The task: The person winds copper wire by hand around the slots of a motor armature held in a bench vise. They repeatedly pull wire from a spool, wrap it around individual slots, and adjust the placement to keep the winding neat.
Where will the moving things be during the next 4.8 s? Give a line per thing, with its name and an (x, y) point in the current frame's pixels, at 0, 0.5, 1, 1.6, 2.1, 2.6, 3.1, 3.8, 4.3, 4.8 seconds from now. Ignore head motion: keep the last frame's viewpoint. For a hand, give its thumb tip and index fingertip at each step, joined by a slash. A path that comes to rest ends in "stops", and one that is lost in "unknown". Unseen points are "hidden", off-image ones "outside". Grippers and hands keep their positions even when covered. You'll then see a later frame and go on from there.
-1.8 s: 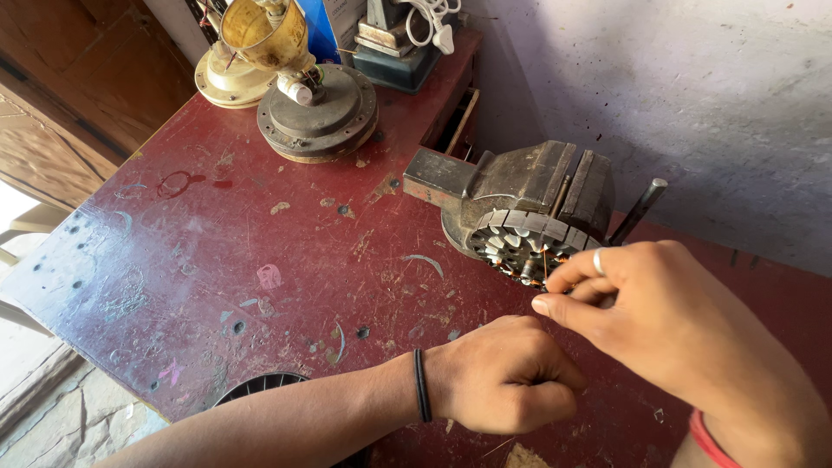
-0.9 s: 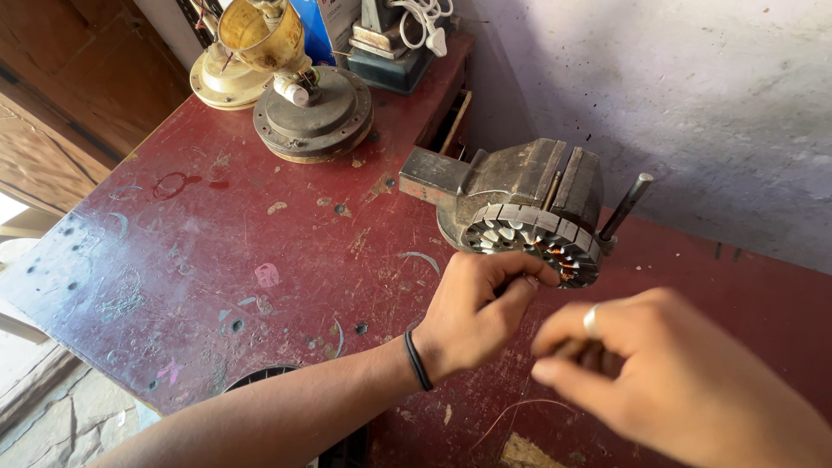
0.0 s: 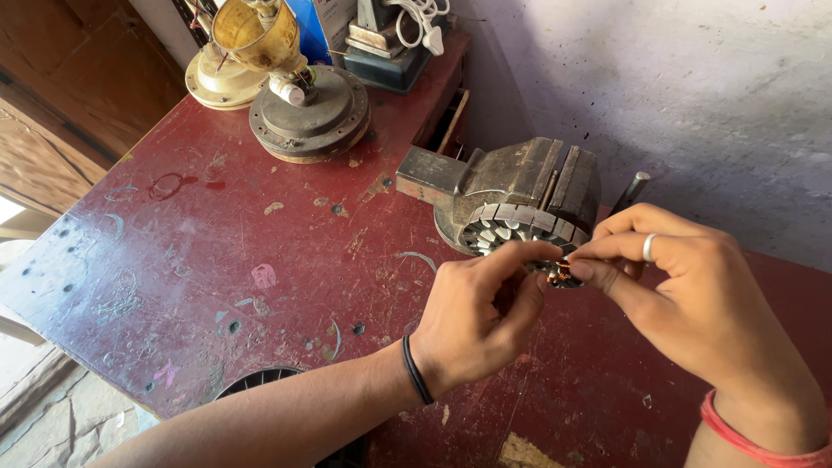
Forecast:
thin copper wire strand: (556, 264) (564, 247) (557, 239) (545, 237) (556, 233) (535, 237) (535, 240) (533, 256) (539, 263) (540, 278)
left hand: (529, 283)/(552, 264) (531, 268)/(540, 245) (533, 268)/(542, 246) (532, 257)/(536, 253) (541, 264)/(556, 240) (510, 259)/(523, 257) (513, 267)/(525, 262) (519, 294)/(530, 298) (533, 310)/(542, 312) (540, 333)/(552, 336)
right hand: (591, 277)/(579, 259) (589, 240)/(589, 237) (584, 215)/(577, 218) (573, 209)/(560, 208) (577, 208)/(564, 209) (567, 205)/(557, 210) (560, 207)/(554, 207) (559, 211)/(552, 206) (560, 251)/(555, 205) (541, 257)/(551, 206)

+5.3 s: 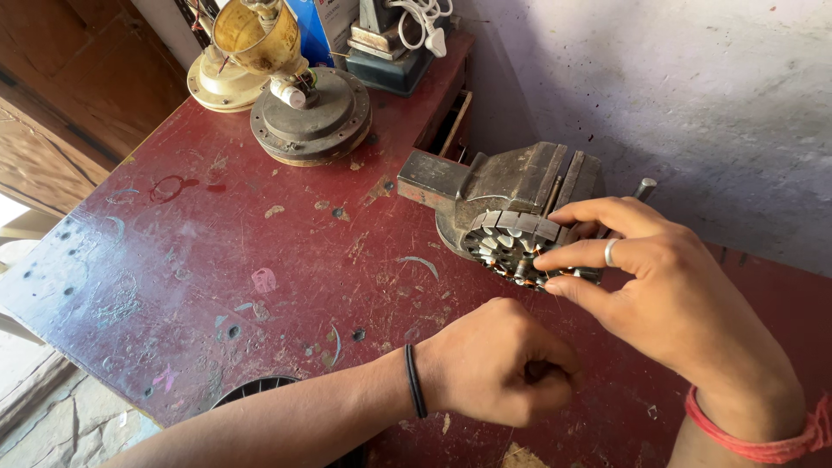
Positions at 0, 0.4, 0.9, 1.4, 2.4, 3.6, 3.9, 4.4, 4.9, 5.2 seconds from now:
thin copper wire strand: (546, 292) (549, 278) (571, 256) (565, 247) (553, 250) (542, 258) (537, 263) stops
left hand: (554, 390)/(572, 387) (526, 321)/(553, 282) (533, 293)/(549, 261) (548, 276)/(553, 257) (550, 282)/(561, 280) (509, 278)/(528, 274) (513, 281)/(529, 279) (517, 286)/(533, 287) (528, 267)/(537, 273) (519, 281)/(541, 273)
right hand: (553, 290)/(542, 260) (579, 295)/(563, 269) (595, 251)/(595, 239) (585, 219)/(583, 208) (564, 212)/(564, 199) (561, 216)/(561, 191) (575, 245)/(567, 199) (549, 259)/(552, 199) (549, 261)/(552, 208) (549, 260)/(549, 208)

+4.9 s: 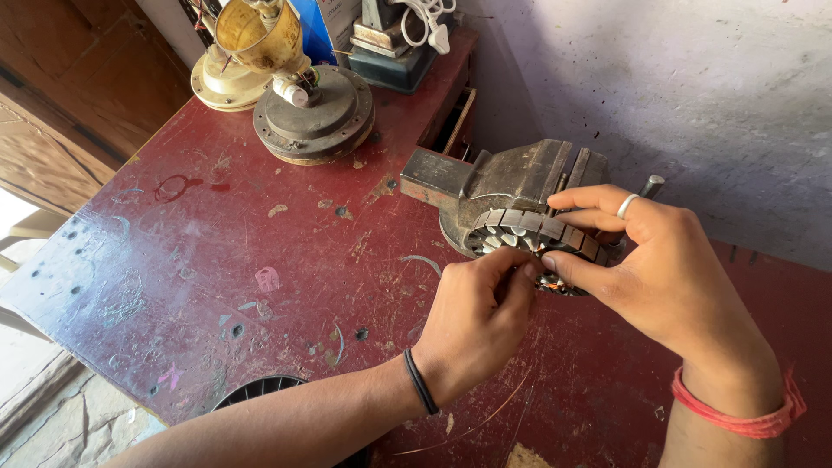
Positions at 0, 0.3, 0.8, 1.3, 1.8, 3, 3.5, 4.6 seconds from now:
thin copper wire strand: (538, 260) (538, 263) (541, 270) (538, 254) (547, 264) (534, 251) (546, 261) (537, 278)
left hand: (531, 268)/(541, 274) (522, 282)/(545, 274) (520, 283)/(536, 292) (531, 268)/(534, 249) (526, 276)/(548, 247) (532, 263)/(528, 256) (532, 264)/(540, 254) (508, 274)/(535, 277)
right hand: (553, 262)/(557, 208) (552, 260)/(553, 208) (553, 263)/(558, 200) (549, 260)/(559, 207) (564, 282)/(563, 226) (554, 255)/(555, 235) (565, 282)/(558, 234) (554, 262)/(554, 230)

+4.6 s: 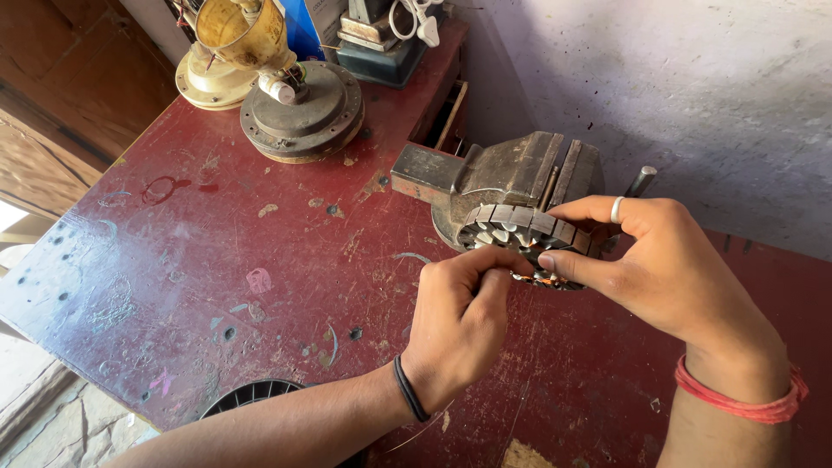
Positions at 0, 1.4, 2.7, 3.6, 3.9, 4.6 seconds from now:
thin copper wire strand: (528, 274) (545, 269) (552, 269) (541, 322) (455, 392) (454, 388)
left hand: (499, 271)/(526, 274) (512, 287)/(537, 286) (538, 302)/(549, 263) (533, 312)/(554, 271) (528, 313)/(536, 292) (500, 291)/(520, 283)
right hand: (544, 258)/(545, 225) (561, 280)/(547, 244) (571, 287)/(574, 267) (541, 407)/(544, 363) (507, 447)/(536, 461) (515, 455)/outside

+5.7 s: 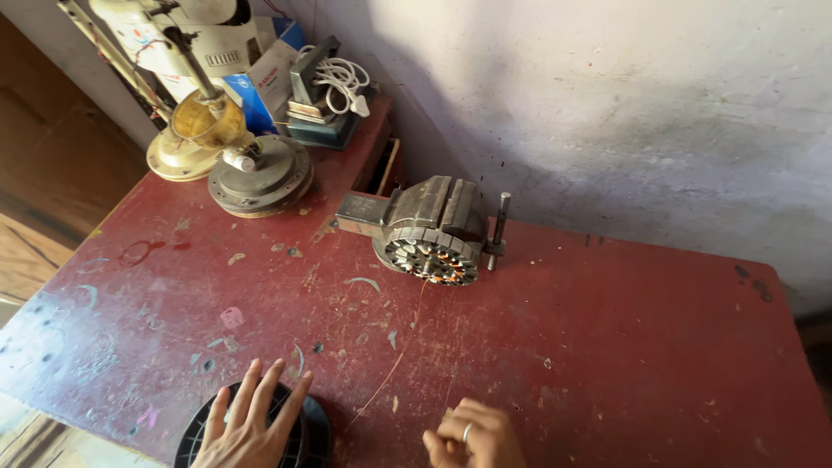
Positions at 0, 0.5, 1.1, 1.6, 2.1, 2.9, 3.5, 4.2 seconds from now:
black spool of copper wire: (257, 432) (296, 409) (267, 376) (317, 356) (303, 353) (301, 403) (273, 422) (258, 416)
thin copper wire strand: (403, 351) hidden hidden hidden hidden (486, 328) (557, 356) (476, 399)
left hand: (290, 439)/(305, 370) (295, 452)/(266, 331) (165, 393)/(213, 340) (284, 411)/(205, 327) (239, 394)/(226, 333) (219, 395)/(267, 325) (285, 457)/(247, 341) (452, 266)/(421, 315)
right hand: (431, 434)/(452, 447) (354, 441)/(348, 404) (347, 428)/(379, 340) (379, 430)/(362, 408) (364, 430)/(370, 417) (510, 362)/(494, 360) (649, 423)/(636, 433) outside

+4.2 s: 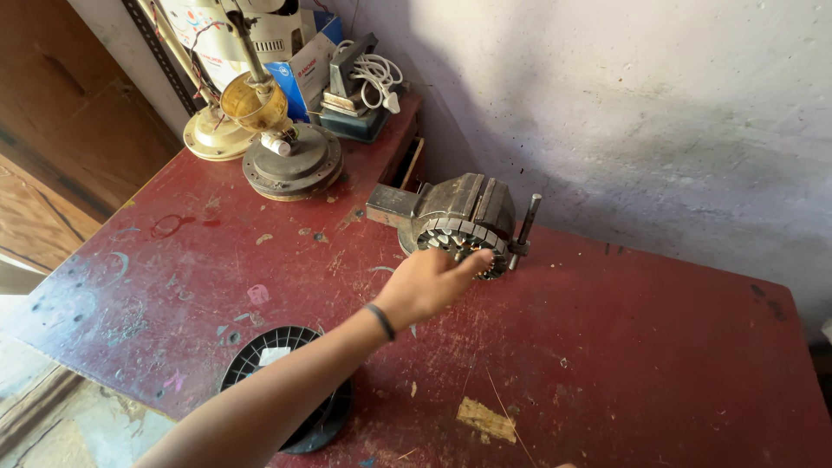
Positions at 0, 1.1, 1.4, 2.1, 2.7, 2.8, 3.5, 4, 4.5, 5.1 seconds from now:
thin copper wire strand: (494, 383) (486, 266) (481, 268) (478, 251) (489, 235) (488, 234) (479, 231) (469, 226) (467, 231) (469, 236)
left hand: (488, 251)/(451, 297) (511, 309)/(494, 315) (513, 304)/(497, 310) (469, 250)/(475, 244) (469, 249)/(474, 246) (467, 246)/(474, 245) (462, 239)/(465, 251) (450, 251)/(462, 260) (442, 252)/(450, 270) (449, 261)/(450, 284)
right hand: outside (485, 266)/(472, 243) (480, 267)/(471, 249) (494, 262)/(486, 245) (500, 220)/(500, 215) (498, 219)/(499, 213) (494, 206)/(494, 205) (480, 206)/(479, 200) (479, 214)/(481, 206) (482, 219)/(482, 210)

